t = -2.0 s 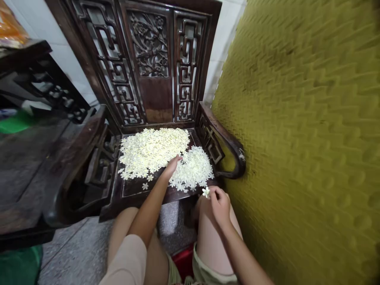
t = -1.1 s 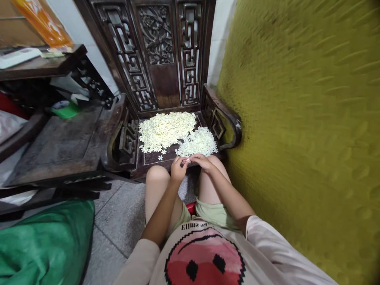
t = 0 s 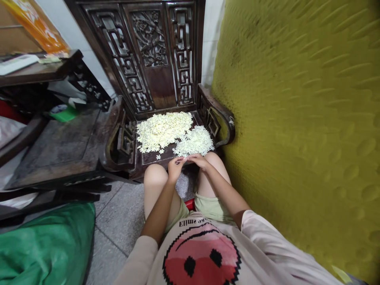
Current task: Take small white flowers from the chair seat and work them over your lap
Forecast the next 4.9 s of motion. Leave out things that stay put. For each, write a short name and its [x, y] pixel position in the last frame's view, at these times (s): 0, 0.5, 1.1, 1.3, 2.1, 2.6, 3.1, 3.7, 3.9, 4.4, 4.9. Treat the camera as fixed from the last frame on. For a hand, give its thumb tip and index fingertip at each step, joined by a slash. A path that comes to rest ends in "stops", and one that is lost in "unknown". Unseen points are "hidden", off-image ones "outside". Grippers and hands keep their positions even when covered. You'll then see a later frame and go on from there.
left hand: [185, 159]/[185, 158] [183, 160]/[183, 160] [182, 159]/[183, 160] [184, 160]/[184, 160] [184, 163]/[184, 163] [175, 159]/[174, 158] [180, 160]/[178, 162] [183, 160]/[183, 159] [184, 162]/[184, 161] [184, 163]/[182, 164] [184, 164]/[184, 166]

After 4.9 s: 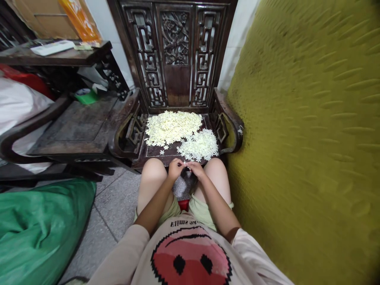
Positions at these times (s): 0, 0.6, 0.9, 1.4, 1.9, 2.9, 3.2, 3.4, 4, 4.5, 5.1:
small white flower: [185, 164] [186, 164] [193, 160] [187, 163] [186, 163] [202, 143] hidden hidden hidden hidden hidden
small white flower: hidden hidden hidden hidden hidden hidden [186, 159] [181, 164] [181, 169] stops
left hand: [185, 164]/[184, 166] [187, 164]/[184, 165] [179, 157]/[176, 160] [186, 162]/[185, 162] [186, 162]/[184, 161] [176, 162]/[177, 163] [185, 162]/[184, 159] [183, 168]/[183, 164] [179, 170]/[179, 171] [182, 170]/[182, 170] [182, 170]/[182, 170]
right hand: [186, 164]/[185, 165] [187, 164]/[186, 165] [193, 159]/[194, 160] [188, 162]/[187, 163] [186, 163]/[185, 164] [202, 136]/[204, 141] [188, 154]/[187, 158] [181, 161]/[181, 165] [183, 167]/[182, 169] stops

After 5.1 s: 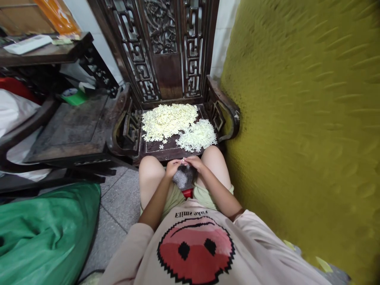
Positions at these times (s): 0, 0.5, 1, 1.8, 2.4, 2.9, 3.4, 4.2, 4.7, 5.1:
small white flower: [183, 160] [183, 161] [184, 160] [184, 161] [181, 162] [180, 161] [181, 161] [182, 159] [181, 160] [168, 155]
left hand: [183, 160]/[183, 161] [181, 160]/[183, 162] [182, 160]/[184, 162] [183, 160]/[183, 160] [179, 161]/[181, 162] [178, 161]/[180, 162] [178, 162]/[180, 163] [182, 158]/[181, 159] [180, 159]/[182, 161] [167, 156]/[170, 158]
right hand: [183, 158]/[182, 160] [182, 158]/[183, 161] [183, 158]/[184, 162] [183, 158]/[184, 162] [181, 159]/[182, 164] [180, 159]/[179, 164] [181, 161]/[180, 163] [183, 159]/[182, 160] [183, 159]/[182, 161] [191, 154]/[189, 157]

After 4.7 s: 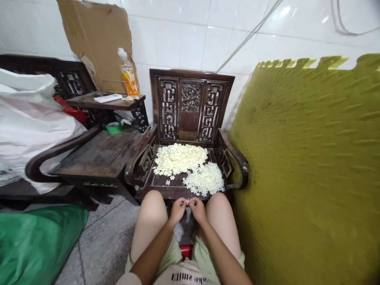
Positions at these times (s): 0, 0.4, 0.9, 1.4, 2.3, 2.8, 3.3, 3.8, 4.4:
small white flower: [188, 202] [175, 194] [188, 199] stops
left hand: [187, 200]/[188, 204] [174, 194]/[176, 197] [187, 199]/[185, 202] [183, 199]/[183, 199] [187, 203]/[190, 202] [189, 201]/[189, 201] stops
right hand: [190, 202]/[189, 203] [198, 197]/[196, 200] [193, 199]/[192, 200] [193, 199]/[193, 200] [192, 202]/[192, 203] [191, 200]/[190, 200] stops

